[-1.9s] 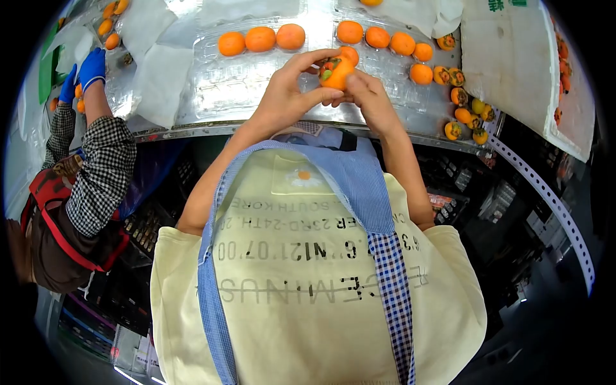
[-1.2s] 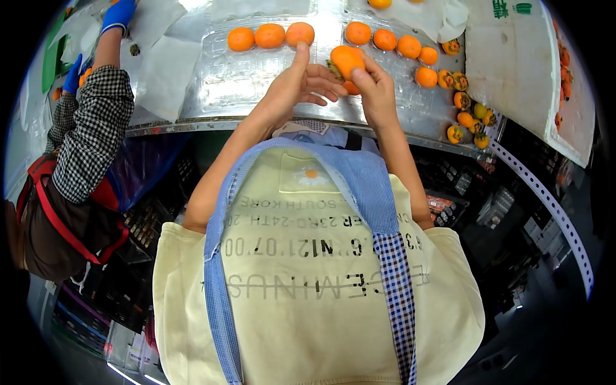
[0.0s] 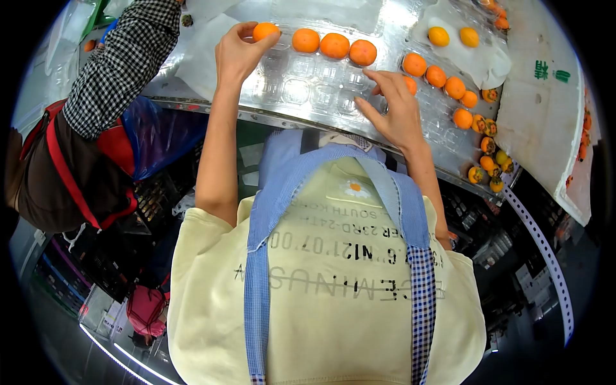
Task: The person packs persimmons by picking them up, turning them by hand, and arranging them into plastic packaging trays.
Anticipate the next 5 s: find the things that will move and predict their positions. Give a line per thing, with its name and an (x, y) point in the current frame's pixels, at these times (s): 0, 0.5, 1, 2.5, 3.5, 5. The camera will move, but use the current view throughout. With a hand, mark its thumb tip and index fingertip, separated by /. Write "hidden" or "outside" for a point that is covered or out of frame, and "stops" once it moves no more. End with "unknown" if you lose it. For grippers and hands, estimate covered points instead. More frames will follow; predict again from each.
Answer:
orange persimmon: (266, 34) (278, 34) (284, 30) stops
orange persimmon: (414, 64) (414, 64) (414, 64) (407, 74) (386, 64) (371, 69)
left hand: (277, 37)/(255, 27) (290, 35)/(267, 25) (283, 32)/(269, 23) (429, 85)/(434, 45) (393, 49)/(399, 62) (359, 92)/(360, 83)
right hand: (361, 101)/(368, 74) (368, 99)/(366, 89) (370, 97)/(368, 88) (453, 63)/(421, 59) (396, 75)/(414, 52) (458, 81)/(470, 71)

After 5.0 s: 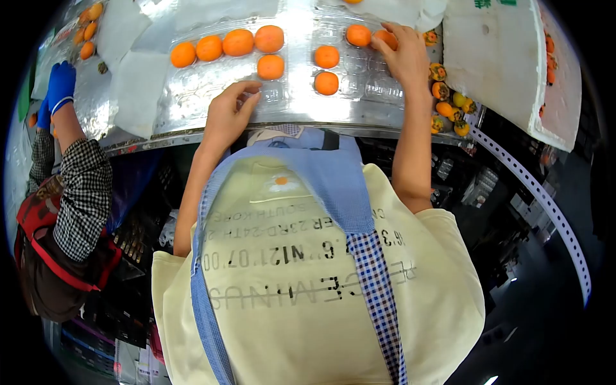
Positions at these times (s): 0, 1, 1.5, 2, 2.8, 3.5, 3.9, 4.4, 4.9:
orange persimmon: (385, 40) (326, 78) (310, 79) (310, 61) (239, 51) (242, 66) stops
orange persimmon: (403, 70) (403, 70) (403, 70) (403, 70) (403, 70) (403, 70) (403, 70) (402, 70) (356, 80)
left hand: (257, 99)/(258, 88) (317, 109)/(321, 62) (294, 89)/(300, 74) (296, 81)/(293, 58) (238, 62)/(228, 43) (242, 79)/(235, 53) (240, 81)/(235, 54) (269, 82)/(269, 63) (335, 110)/(345, 62)
right hand: (371, 42)/(383, 25) (349, 71)/(313, 84) (303, 106)/(311, 67) (315, 79)/(313, 58) (314, 60)/(314, 48) (314, 60)/(312, 52) (371, 58)/(375, 49) (403, 77)/(419, 66) (366, 88)/(367, 66)

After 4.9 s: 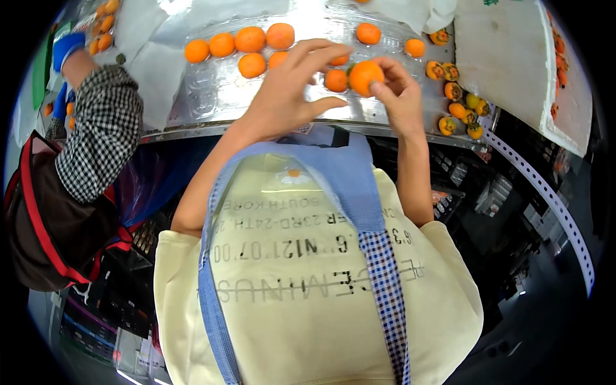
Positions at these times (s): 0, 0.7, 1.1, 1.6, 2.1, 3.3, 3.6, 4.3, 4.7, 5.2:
orange persimmon: (366, 78) (325, 81) (327, 78) (315, 63) (293, 63) (270, 65) (273, 60) (279, 62) (231, 59) (264, 62)
left hand: (338, 101)/(346, 54) (326, 97)/(325, 65) (327, 99)/(322, 60) (298, 63)/(306, 59) (261, 51)/(303, 63) (239, 55)/(270, 48) (243, 48)/(275, 44) (262, 58)/(277, 42) (202, 54)/(236, 39) (250, 53)/(259, 39)
right hand: (370, 81)/(371, 61) (328, 70)/(331, 66) (342, 60)/(330, 62) (315, 74)/(316, 56) (329, 55)/(316, 49) (283, 78)/(270, 57) (287, 72)/(279, 47) (287, 71)/(291, 46) (316, 50)/(321, 39) (281, 64)/(284, 46)

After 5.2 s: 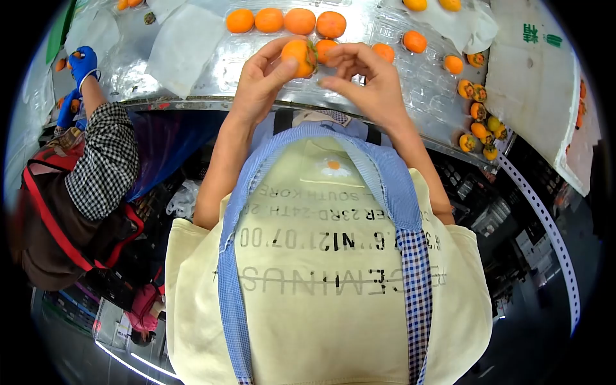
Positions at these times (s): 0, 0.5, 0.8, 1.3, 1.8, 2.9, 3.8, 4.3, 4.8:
orange persimmon: (298, 59) (313, 66) (277, 26) (396, 26) hidden hidden hidden hidden hidden
orange persimmon: (414, 41) (414, 41) (414, 41) (414, 41) (414, 41) (419, 61) (348, 95) (338, 91) (326, 94)
small orange persimmon: (453, 64) (453, 64) (453, 64) (453, 64) (453, 64) (453, 64) (452, 78) (470, 102) (459, 133)
left hand: (293, 61)/(302, 42) (317, 77)/(312, 46) (285, 38)/(273, 14) (371, 52)/(378, 2) (345, 57)/(351, 33) (370, 85)/(375, 74) (369, 93)/(375, 98) (368, 89)/(369, 91) (362, 95)/(363, 96)
right hand: (324, 77)/(329, 57) (332, 79)/(335, 69) (364, 52)/(365, 45) (417, 38)/(416, 20) unknown

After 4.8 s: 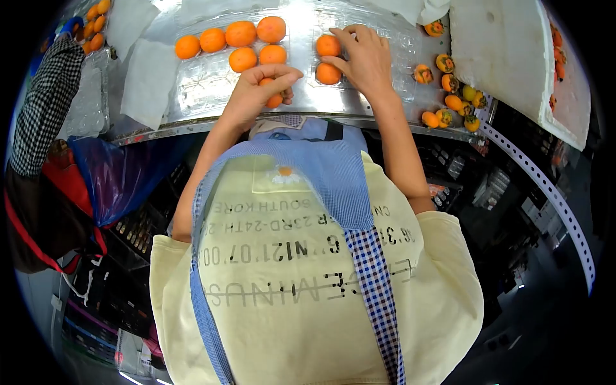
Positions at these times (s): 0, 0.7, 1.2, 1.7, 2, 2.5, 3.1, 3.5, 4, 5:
orange persimmon: (270, 93) (294, 72) (246, 89) (225, 106) (219, 110) (196, 123) (200, 123) (201, 114) (194, 103) (207, 89)
orange persimmon: (328, 46) (345, 53) (267, 54) (249, 69) (243, 70) (226, 87) (240, 95) (254, 80) (247, 75) (244, 80)
orange persimmon: (328, 73) (328, 73) (329, 72) (345, 57) (367, 50) (281, 81) (281, 76) hidden hidden (273, 78)
left hand: (294, 77)/(299, 78) (328, 77)/(324, 52) (254, 55)/(268, 50) (221, 78)/(244, 66) (212, 83)/(239, 69) (212, 110)/(211, 86) (228, 124)/(219, 95) (223, 113)/(214, 86) (201, 105)/(199, 87) (184, 76)/(178, 64)
right hand: (334, 56)/(340, 37) (358, 44)/(333, 49) (331, 84)/(326, 60) (337, 69)/(338, 51) (374, 52)/(344, 46) (266, 105)/(268, 77) (262, 99)/(263, 73) (228, 109)/(241, 79) (230, 96)/(227, 76) (240, 50)/(247, 25)

